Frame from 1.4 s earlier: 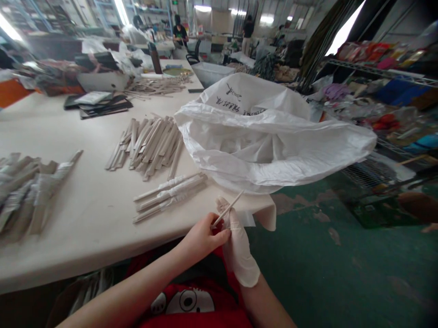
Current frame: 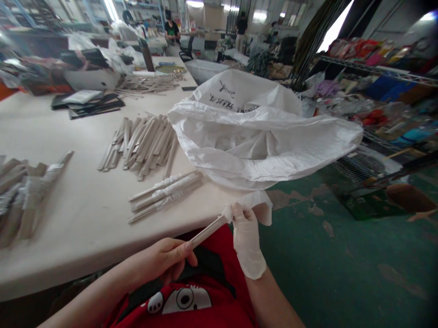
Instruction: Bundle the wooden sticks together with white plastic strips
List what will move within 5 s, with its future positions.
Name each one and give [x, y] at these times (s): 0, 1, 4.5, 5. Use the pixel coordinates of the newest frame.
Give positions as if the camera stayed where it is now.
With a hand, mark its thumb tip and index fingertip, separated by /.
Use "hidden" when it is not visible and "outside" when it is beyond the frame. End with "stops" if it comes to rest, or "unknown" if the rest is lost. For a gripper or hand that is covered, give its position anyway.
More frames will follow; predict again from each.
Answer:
flat wooden stick bundle: [205, 234] [196, 221] hidden hidden
white plastic strip: [238, 208] [185, 228] hidden hidden
left hand: [195, 242]/[194, 269] [182, 227]/[177, 241] [240, 135]/[239, 132] unknown
right hand: [235, 205]/[234, 210] [206, 213]/[191, 208] unknown

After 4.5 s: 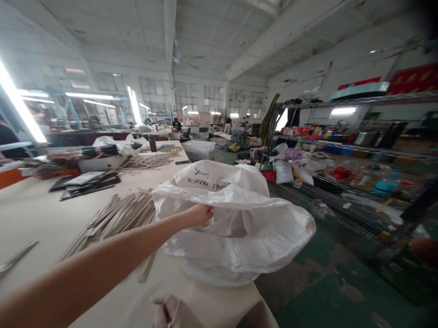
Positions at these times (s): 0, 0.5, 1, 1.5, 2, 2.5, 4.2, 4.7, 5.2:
bunch of white plastic strips: hidden hidden [195, 208] [192, 246] outside outside outside [233, 304] [197, 277]

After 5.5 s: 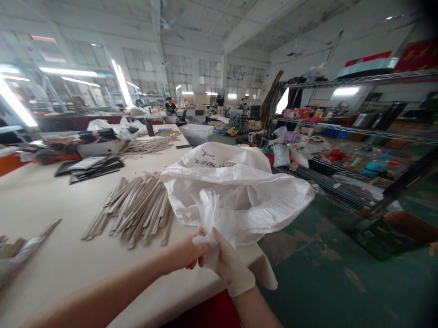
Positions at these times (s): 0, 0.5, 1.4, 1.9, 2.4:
bunch of white plastic strips: [209, 228] [213, 241] [214, 255] [271, 233] [275, 235]
left hand: [208, 249]/[206, 259] [204, 271]/[199, 274] [226, 235]/[226, 228] [233, 188]/[232, 191] [228, 190]/[227, 183]
right hand: [212, 228]/[200, 233] [202, 237]/[199, 246] [203, 263]/[196, 266] [265, 237]/[263, 243] [267, 242]/[261, 246]

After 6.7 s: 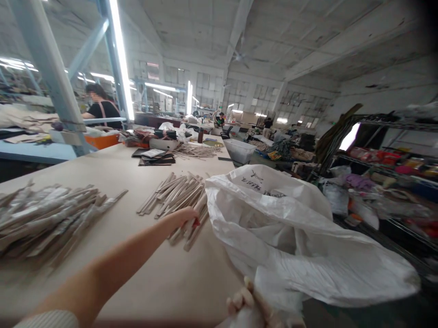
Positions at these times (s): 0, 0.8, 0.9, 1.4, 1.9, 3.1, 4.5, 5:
bunch of white plastic strips: [264, 296] [229, 293] [223, 292] [223, 285] [224, 291] hidden [246, 276] [245, 274]
handful of flat wooden sticks: [194, 230] [208, 257] [207, 251] [219, 234] [224, 240] [233, 260] [172, 280] [160, 298]
flat wooden stick bundle: hidden hidden hidden hidden hidden hidden [193, 272] [182, 297]
left hand: [202, 214]/[201, 215] [204, 287]/[198, 281] [203, 277]/[198, 275] [216, 256]/[217, 253] [218, 266]/[218, 266] [229, 289]/[223, 289] [168, 300]/[160, 315] [158, 318]/outside

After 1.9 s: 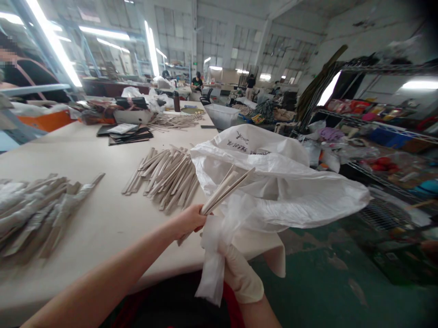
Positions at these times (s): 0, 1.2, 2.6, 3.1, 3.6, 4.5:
bunch of white plastic strips: [219, 239] hidden [237, 224] [235, 223] [229, 227] [219, 234]
handful of flat wooden sticks: [214, 200] [224, 215] [169, 242] [161, 258] [170, 262] [166, 253]
flat wooden stick bundle: hidden hidden [188, 231] [182, 252] [191, 261] [186, 250]
left hand: [211, 222]/[211, 222] [223, 237]/[218, 238] [168, 258]/[164, 270] [161, 273]/[159, 280] [166, 279]/[163, 284] [174, 267]/[171, 267]

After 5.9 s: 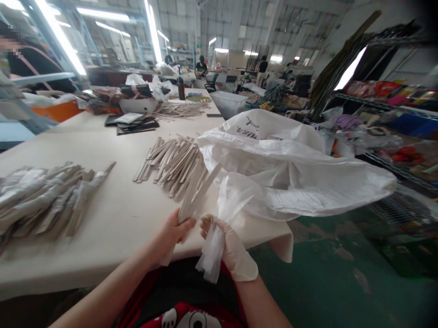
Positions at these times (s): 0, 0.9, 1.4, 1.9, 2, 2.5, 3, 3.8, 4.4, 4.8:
bunch of white plastic strips: [220, 223] [235, 209] [237, 206] [220, 226] [222, 227] [224, 221] [211, 232] [209, 236] [230, 220] [236, 208]
handful of flat wooden sticks: [188, 208] [173, 232] [164, 248] [183, 229] [180, 232] [178, 192] [189, 188] [207, 182] [190, 197] [191, 244]
flat wooden stick bundle: [198, 196] hidden hidden hidden hidden [191, 219] stops
flat wooden stick bundle: hidden [187, 244] [185, 240] [201, 226] [199, 228] [189, 198] [185, 195] stops
right hand: [214, 219]/[209, 217] [226, 201]/[227, 210] [220, 208]/[222, 217] [216, 213]/[212, 224] [214, 217]/[213, 227] [222, 212]/[215, 208] [203, 225]/[198, 224] [197, 237]/[199, 239] [218, 214]/[221, 223] [226, 204]/[230, 213]

